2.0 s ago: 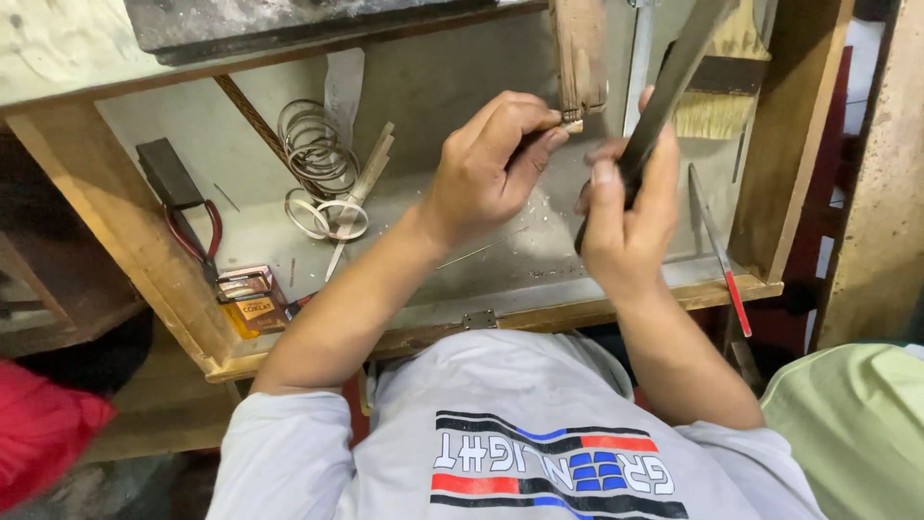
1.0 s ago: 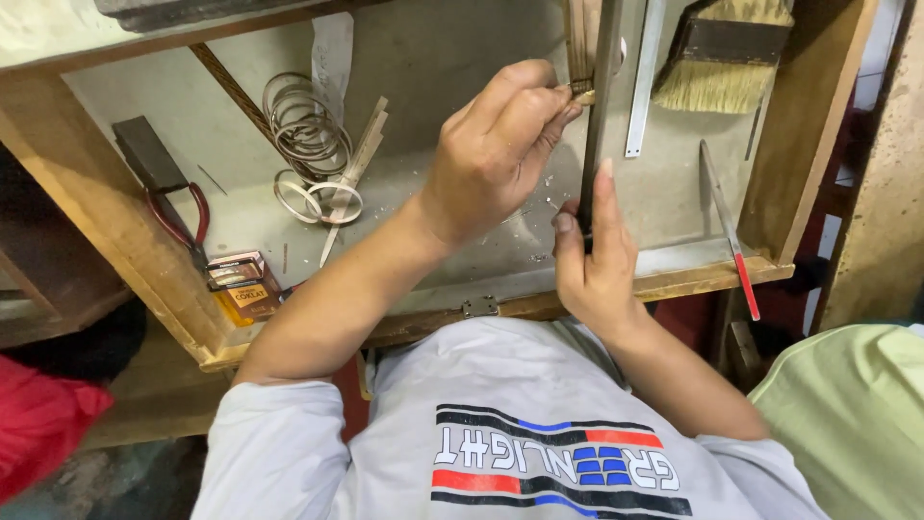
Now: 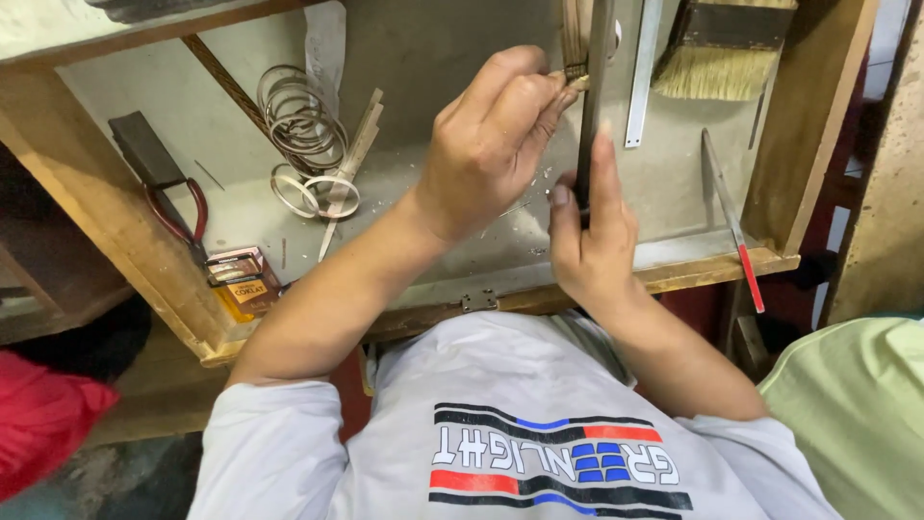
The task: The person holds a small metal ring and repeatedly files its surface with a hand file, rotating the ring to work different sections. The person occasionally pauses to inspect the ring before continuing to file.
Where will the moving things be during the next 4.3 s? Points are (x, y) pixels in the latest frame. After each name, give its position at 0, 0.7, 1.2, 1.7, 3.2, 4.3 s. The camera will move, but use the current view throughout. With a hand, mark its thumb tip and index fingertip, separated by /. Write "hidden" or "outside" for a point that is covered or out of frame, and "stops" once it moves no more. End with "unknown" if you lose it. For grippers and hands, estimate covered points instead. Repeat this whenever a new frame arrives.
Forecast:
silver metal bangle ring: (577, 78) (583, 73) (583, 75) (608, 165) (587, 72) (574, 80)
large flat file with dark handle: (595, 72) (598, 44) (601, 45) (801, 133) (643, 56) (600, 50)
left hand: (560, 94)/(554, 89) (561, 91)/(554, 89) (562, 90)/(553, 88) (561, 144)/(556, 154) (559, 90)/(553, 82) (538, 89)/(553, 88)
right hand: (566, 189)/(604, 136) (566, 171)/(606, 116) (563, 176)/(604, 123) (661, 210)/(706, 162) (594, 173)/(646, 116) (576, 165)/(613, 101)

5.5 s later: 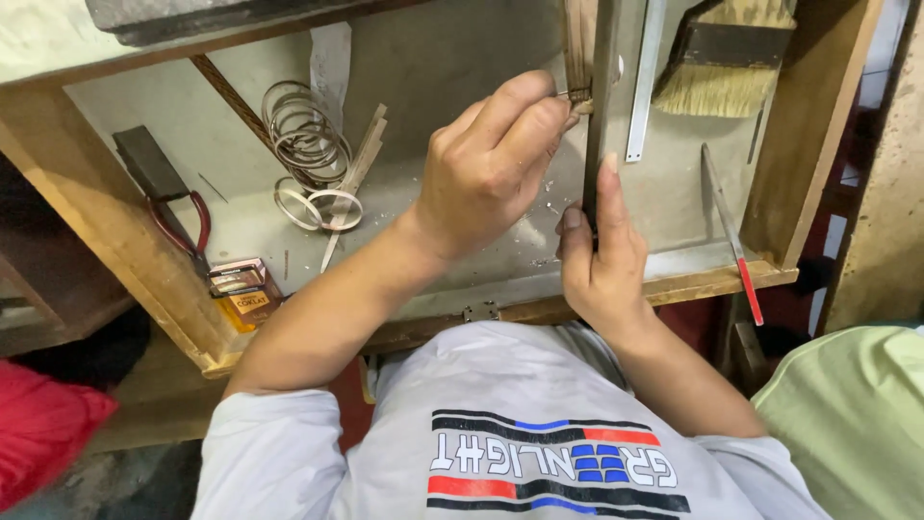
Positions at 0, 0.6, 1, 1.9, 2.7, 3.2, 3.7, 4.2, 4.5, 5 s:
silver metal bangle ring: (579, 101) (581, 98) (583, 98) (607, 257) (573, 293) (575, 256) (540, 118) (535, 72) (522, 106) (546, 93)
large flat file with dark handle: (602, 94) (610, 71) (601, 92) (804, 163) (790, 153) (702, 139) (713, 108) (635, 111) (679, 93) (672, 150)
left hand: (553, 110)/(564, 109) (551, 110)/(562, 109) (551, 108)/(562, 109) (585, 253)/(588, 256) (597, 277)/(600, 232) (604, 252)/(552, 230) (574, 126)/(539, 120) (560, 92)/(538, 78) (554, 100)/(524, 89) (574, 109)/(545, 92)
right hand: (579, 213)/(612, 165) (579, 193)/(614, 140) (575, 230)/(605, 188) (652, 258)/(648, 234) (637, 260)/(634, 238) (619, 237)/(605, 225) (689, 194)/(710, 126) (733, 194)/(696, 159) (769, 209)/(737, 158) (763, 241)/(730, 200)

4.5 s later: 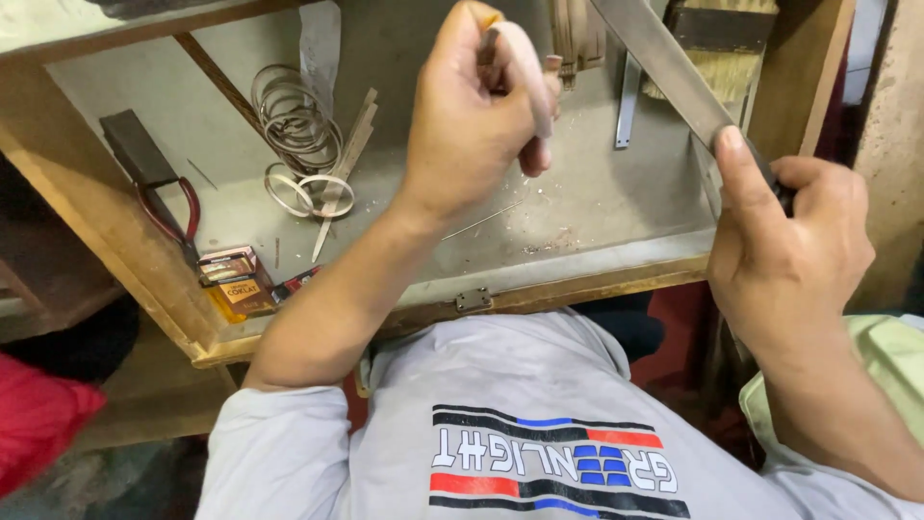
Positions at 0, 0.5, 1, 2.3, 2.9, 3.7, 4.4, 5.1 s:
silver metal bangle ring: (521, 79) (546, 67) (545, 70) (585, 76) (581, 70) (583, 71) (574, 80) (577, 74)
large flat file with dark handle: (676, 75) (669, 134) (647, 101) (678, 23) (592, 93) (588, 94) (592, 93) (606, 44)
left hand: (554, 75)/(524, 62) (573, 84)/(545, 66) (576, 74)/(549, 47) (560, 91)/(551, 84) (568, 91)/(552, 91) (566, 89)/(556, 89) (562, 94)/(562, 85) (559, 92)/(563, 82)
right hand: (764, 190)/(733, 136) (758, 224)/(725, 181) (753, 181)/(707, 140) (622, 63)/(632, 27) (577, 219)/(607, 157) (558, 241)/(587, 174) (580, 228)/(605, 169) (583, 172)/(614, 97)

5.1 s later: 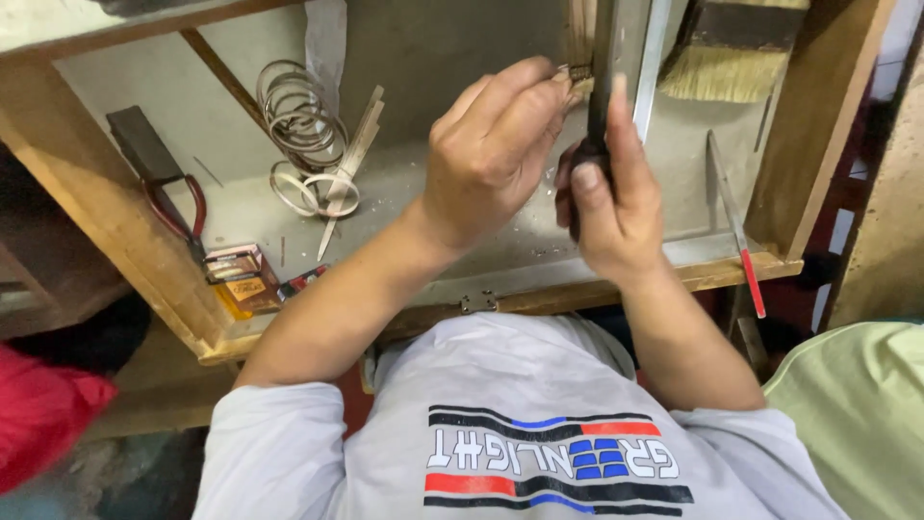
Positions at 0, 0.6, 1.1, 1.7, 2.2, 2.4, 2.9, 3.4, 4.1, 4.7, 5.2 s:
large flat file with dark handle: (609, 51) (596, 98) (596, 109) (605, 70) (606, 71) (598, 114) (598, 104) (601, 83) (595, 109) stops
right hand: (585, 182)/(618, 106) (579, 233)/(606, 171) (572, 245)/(601, 188) (582, 186)/(615, 112) (579, 180)/(616, 105) (578, 239)/(606, 180) (575, 226)/(608, 162) (575, 185)/(618, 114) (575, 228)/(605, 165) (574, 240)/(604, 181) (570, 242)/(603, 187)

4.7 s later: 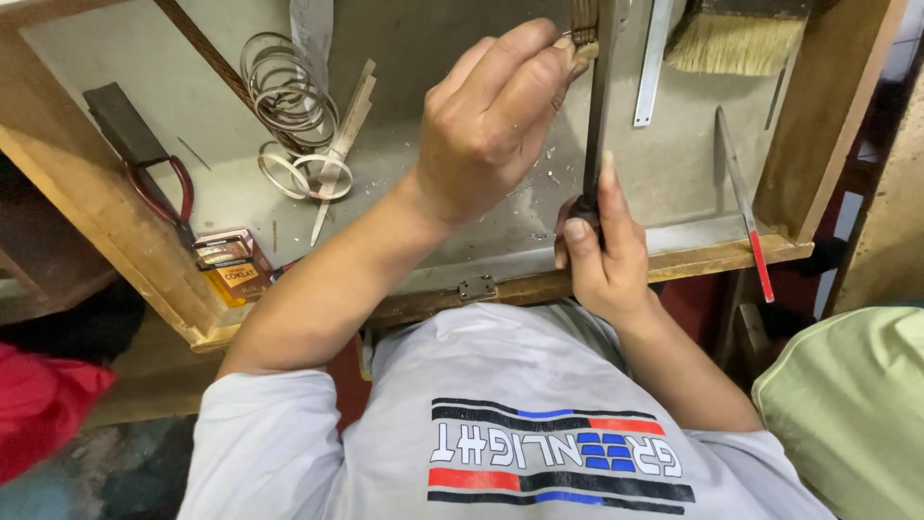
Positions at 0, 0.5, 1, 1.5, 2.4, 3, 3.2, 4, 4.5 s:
silver metal bangle ring: (583, 48) (584, 46) (608, 129) (613, 197) (602, 48) (584, 49) stops
large flat file with dark handle: (601, 84) (601, 85) (833, 156) (830, 142) outside (599, 87) stops
left hand: (558, 70)/(563, 56) (560, 68)/(564, 55) (566, 111)/(557, 120) (579, 192)/(578, 197) (567, 68)/(560, 63) (567, 66)/(562, 62) (560, 71)/(564, 58) stops
right hand: (576, 218)/(609, 155) (572, 221)/(608, 162) (681, 250)/(748, 193) (668, 245)/(677, 206) (636, 36)/(669, 19) (550, 224)/(605, 162) (550, 217)/(606, 152) (556, 211)/(610, 143) (554, 216)/(606, 151)

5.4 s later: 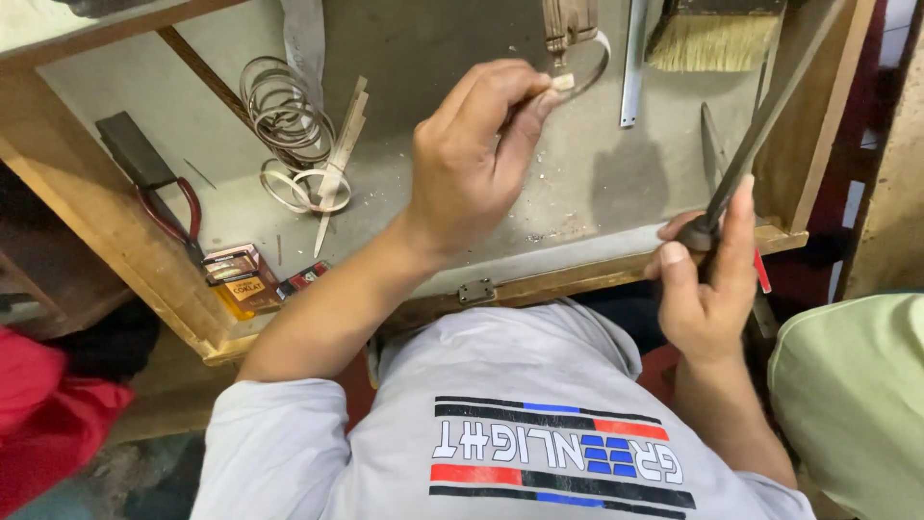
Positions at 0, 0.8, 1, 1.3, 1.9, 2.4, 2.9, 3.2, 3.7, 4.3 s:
silver metal bangle ring: (577, 65) (610, 219) (643, 269) (621, 262) (598, 286) (593, 293) (584, 295) (586, 297) (587, 298) (551, 274)
large flat file with dark handle: (770, 110) (702, 100) (696, 111) stops
left hand: (547, 101)/(545, 93) (581, 217)/(579, 220) (593, 235)/(587, 231) (596, 287)/(600, 256) (572, 315)/(594, 304) (573, 320)/(594, 311) (564, 328)/(585, 316) (565, 316)/(585, 307) (563, 312)/(577, 311) (538, 248)/(557, 227)
right hand: (675, 246)/(744, 187) (685, 231)/(724, 176) (722, 242)/(731, 192) (656, 292)/(668, 257) (626, 307)/(630, 282) (615, 311)/(621, 291) (606, 312)/(607, 297) (604, 303)/(607, 285) (606, 310)/(605, 287) (653, 245)/(625, 212)

